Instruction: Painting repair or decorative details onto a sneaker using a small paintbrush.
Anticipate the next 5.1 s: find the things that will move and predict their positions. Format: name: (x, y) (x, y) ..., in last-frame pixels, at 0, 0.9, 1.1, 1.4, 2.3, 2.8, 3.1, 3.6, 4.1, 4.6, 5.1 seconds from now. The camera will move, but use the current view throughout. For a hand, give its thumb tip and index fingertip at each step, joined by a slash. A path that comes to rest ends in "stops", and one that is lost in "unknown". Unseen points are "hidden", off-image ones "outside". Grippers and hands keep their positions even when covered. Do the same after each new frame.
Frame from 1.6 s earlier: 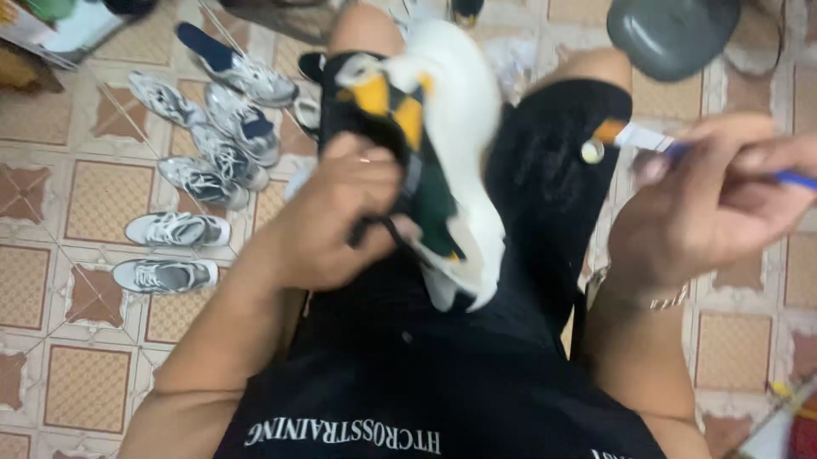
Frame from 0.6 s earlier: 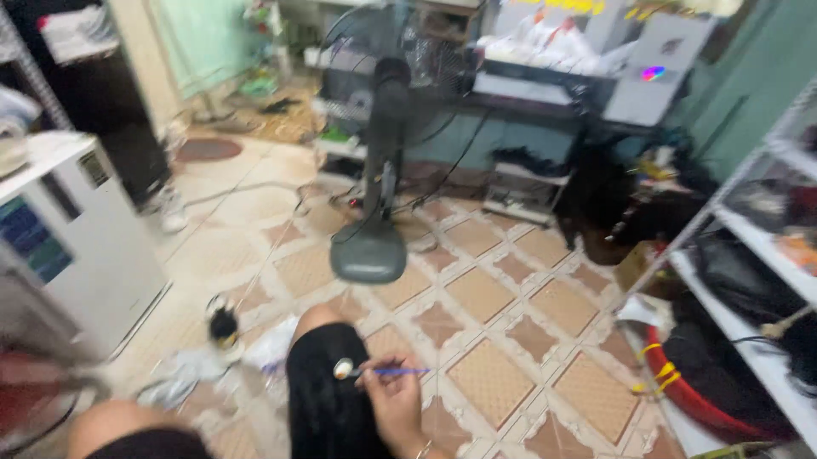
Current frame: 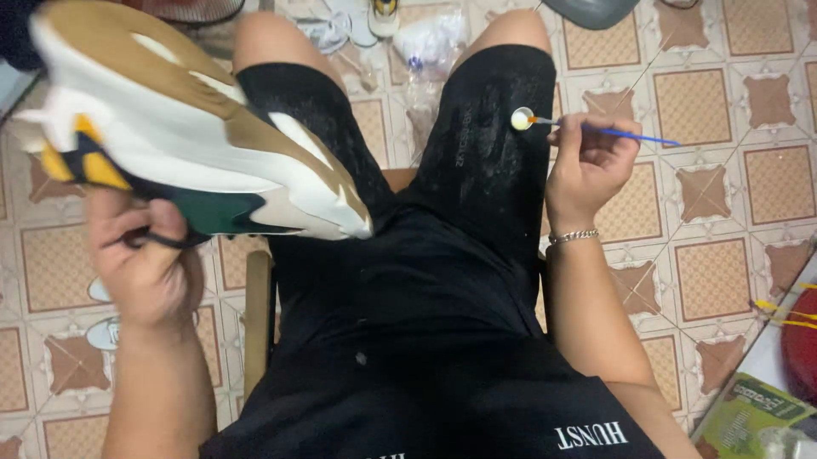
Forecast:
white, green and yellow sneaker with gum sole: (198, 147) (284, 179) (280, 180) (314, 187) (365, 208) stops
small blue-handled paintbrush: (603, 130) (599, 128) (600, 130) (585, 170) (497, 196) (495, 202) (492, 209) (512, 219) (506, 226) (506, 224) (517, 223)
left hand: (179, 201)/(135, 143) (229, 190)/(245, 158) (239, 163)/(245, 144) (265, 136)/(274, 123) (342, 168)/(349, 158) (344, 168)/(350, 162) (348, 170)/(351, 165) (347, 171)/(350, 165) (342, 172)/(344, 166) stops
right hand: (570, 120)/(602, 123) (584, 134)/(600, 127) (591, 131)/(602, 130) (572, 141)/(585, 152) (457, 175)/(492, 184) (454, 180)/(489, 190) (453, 185)/(487, 196) (466, 189)/(498, 200) (458, 204)/(490, 216) (465, 209)/(500, 216) (478, 218)/(513, 217)

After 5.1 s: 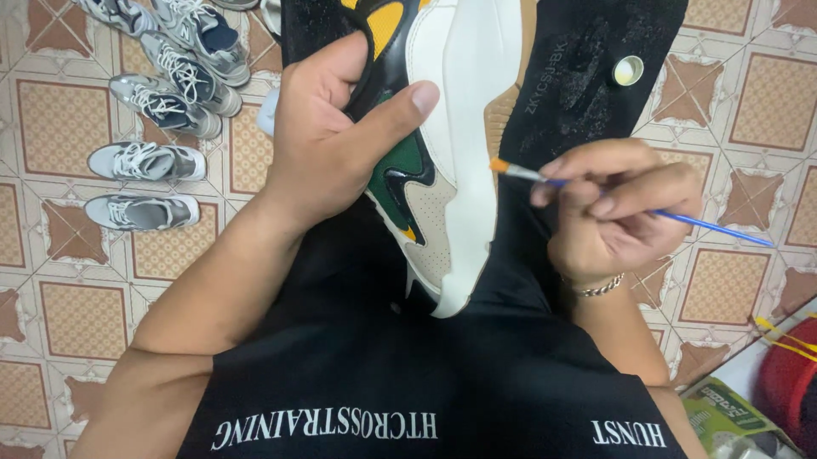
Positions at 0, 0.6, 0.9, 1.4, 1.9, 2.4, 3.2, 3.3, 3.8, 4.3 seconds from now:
white, green and yellow sneaker with gum sole: (442, 147) (438, 148) (434, 152) (444, 146) (443, 143) (426, 150) (420, 152) (423, 153) (421, 128) (419, 83)
small blue-handled paintbrush: (631, 205) (636, 214) (630, 211) (631, 204) (643, 209) (625, 210) (609, 229) (616, 214) (724, 171) (714, 106)
left hand: (428, 98)/(428, 81) (419, 103)/(422, 81) (418, 108)/(422, 89) (430, 119)/(433, 93) (424, 116)/(432, 94) (398, 101)/(419, 92) (381, 93)/(410, 87) (386, 97)/(411, 93) (356, 104)/(390, 81) (361, 88)/(372, 32)
right hand: (582, 188)/(622, 196) (583, 182)/(617, 198) (577, 177)/(612, 193) (592, 167)/(625, 192) (596, 169)/(630, 193) (560, 176)/(598, 193) (545, 206)/(583, 215) (554, 194)/(585, 205) (698, 131)/(720, 157) (680, 76)/(701, 91)

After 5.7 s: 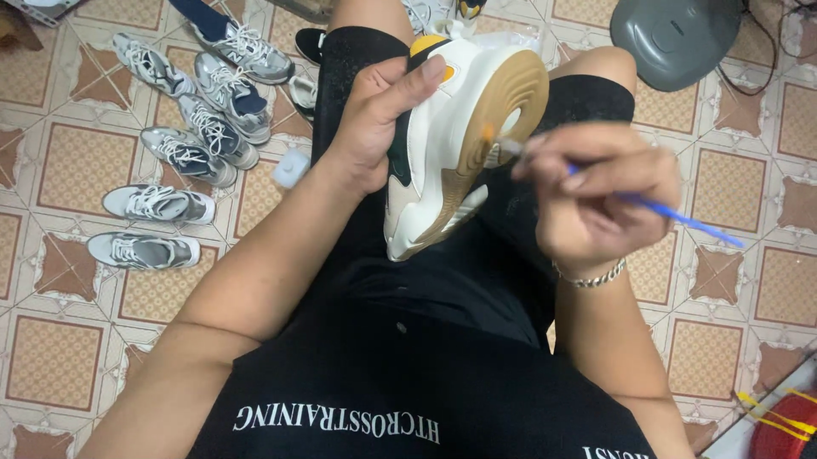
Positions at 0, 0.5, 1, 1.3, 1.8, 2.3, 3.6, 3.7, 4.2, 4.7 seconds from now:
white, green and yellow sneaker with gum sole: (457, 143) (459, 145) (460, 143) (465, 146) (467, 147) (460, 147) (454, 151) (459, 149) (463, 159) (467, 157)
small blue-handled paintbrush: (613, 189) (618, 201) (630, 192) (649, 183) (638, 190) (619, 191) (585, 213) (616, 201) (687, 212) (695, 191)
left hand: (433, 68)/(456, 79) (437, 72)/(458, 82) (442, 73)/(459, 88) (447, 80)/(464, 95) (451, 80)/(470, 91) (438, 75)/(459, 86) (416, 81)/(442, 90) (425, 89)/(448, 97) (438, 106)/(453, 113) (441, 108)/(454, 117)
right hand: (556, 145)/(599, 164) (545, 159)/(587, 179) (559, 145)/(603, 167) (569, 137)/(613, 160) (557, 159)/(597, 177) (561, 155)/(592, 175) (525, 188)/(553, 205) (551, 176)/(583, 193) (613, 152)/(663, 185) (610, 143)/(649, 182)

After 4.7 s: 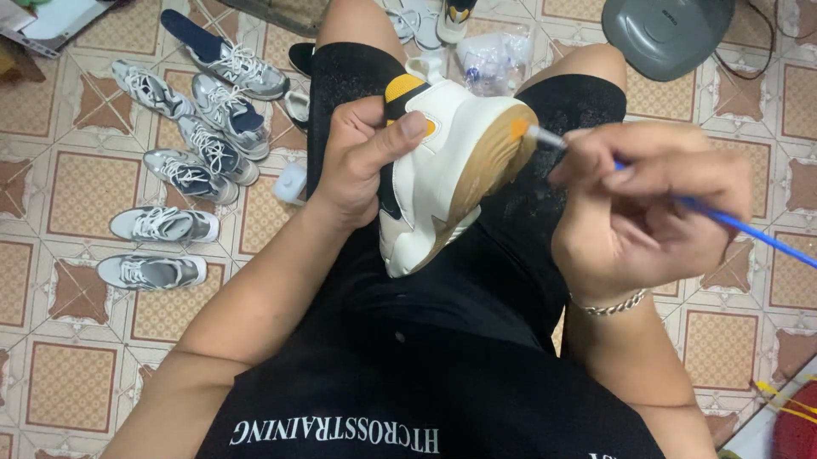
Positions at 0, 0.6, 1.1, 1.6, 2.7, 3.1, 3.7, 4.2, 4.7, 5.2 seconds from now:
white, green and yellow sneaker with gum sole: (447, 168) (414, 145) (426, 122) (443, 160) (443, 166) (444, 162) (443, 161) (435, 163) (359, 99) (344, 92)
small blue-handled paintbrush: (666, 194) (690, 163) (654, 163) (646, 237) (620, 273) (649, 246) (646, 261) (635, 284) (681, 165) (639, 159)
left hand: (415, 122)/(432, 129) (381, 125)/(399, 128) (374, 86)/(407, 94) (432, 140)/(444, 136) (424, 166)/(435, 157) (415, 184)/(422, 167) (404, 212)/(427, 173) (395, 242)/(420, 177) (381, 187)/(357, 165) (365, 155)/(334, 135)
right hand: (580, 150)/(621, 187) (651, 137)/(680, 151) (621, 144)/(632, 159) (595, 203)/(645, 221) (551, 218)/(609, 239) (585, 191)/(641, 219) (573, 228)/(624, 243) (560, 230)/(628, 257) (644, 140)/(662, 159) (607, 141)/(617, 153)

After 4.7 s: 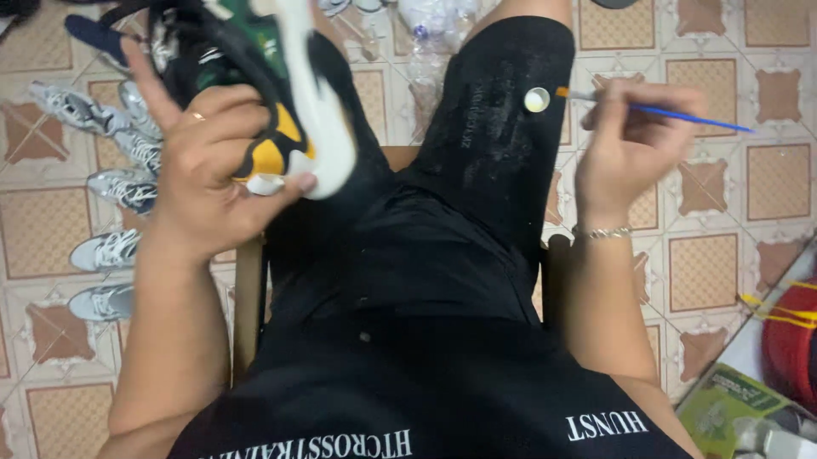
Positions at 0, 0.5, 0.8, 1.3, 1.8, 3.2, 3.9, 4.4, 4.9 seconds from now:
white, green and yellow sneaker with gum sole: (268, 89) (259, 80) (248, 80) (342, 120) (345, 123) (365, 123) (365, 129) (369, 129) (385, 132)
small blue-handled paintbrush: (654, 111) (610, 107) (651, 112) (548, 241) (523, 235) (530, 266) (528, 262) (509, 307) (518, 248)
left hand: (315, 188)/(285, 166) (300, 149)/(260, 132) (268, 130)/(241, 153) (296, 169)/(319, 145) (304, 178)/(327, 154) (324, 216)/(331, 199) (313, 184)/(338, 160) (323, 171)/(349, 152) (316, 164)/(346, 148)
right hand: (612, 86)/(633, 107) (573, 91)/(586, 103) (617, 91)/(645, 99) (494, 225)/(543, 227) (453, 210)/(500, 227) (486, 247)/(520, 255) (479, 266)/(500, 270) (440, 258)/(481, 274) (459, 207)/(497, 236)

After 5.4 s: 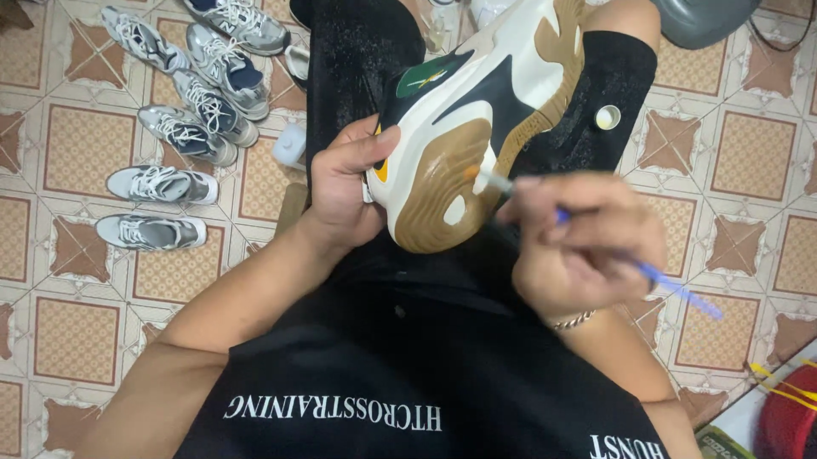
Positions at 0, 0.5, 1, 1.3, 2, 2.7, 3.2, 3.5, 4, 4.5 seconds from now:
white, green and yellow sneaker with gum sole: (470, 117) (472, 122) (484, 127) (482, 127) (465, 117) (449, 108) (450, 109) (447, 111) (452, 112) (460, 110)
small blue-handled paintbrush: (594, 242) (581, 277) (619, 272) (609, 260) (608, 250) (575, 261) (592, 252) (594, 251) (586, 254) (596, 260)
left hand: (389, 134)/(423, 122) (389, 146)/(421, 134) (384, 158)/(418, 143) (383, 155)/(421, 142) (376, 136)/(408, 124) (371, 132)/(403, 116) (370, 133)/(403, 113) (368, 135)/(403, 112) (365, 138)/(405, 121) (344, 137)/(392, 124)
right hand: (514, 206)/(552, 234) (519, 218)/(573, 243) (559, 198)/(602, 239) (557, 202)/(599, 231) (550, 196)/(583, 222) (520, 218)/(555, 243) (524, 213)/(557, 241) (522, 218)/(559, 242) (515, 214)/(552, 243) (533, 232)/(572, 252)

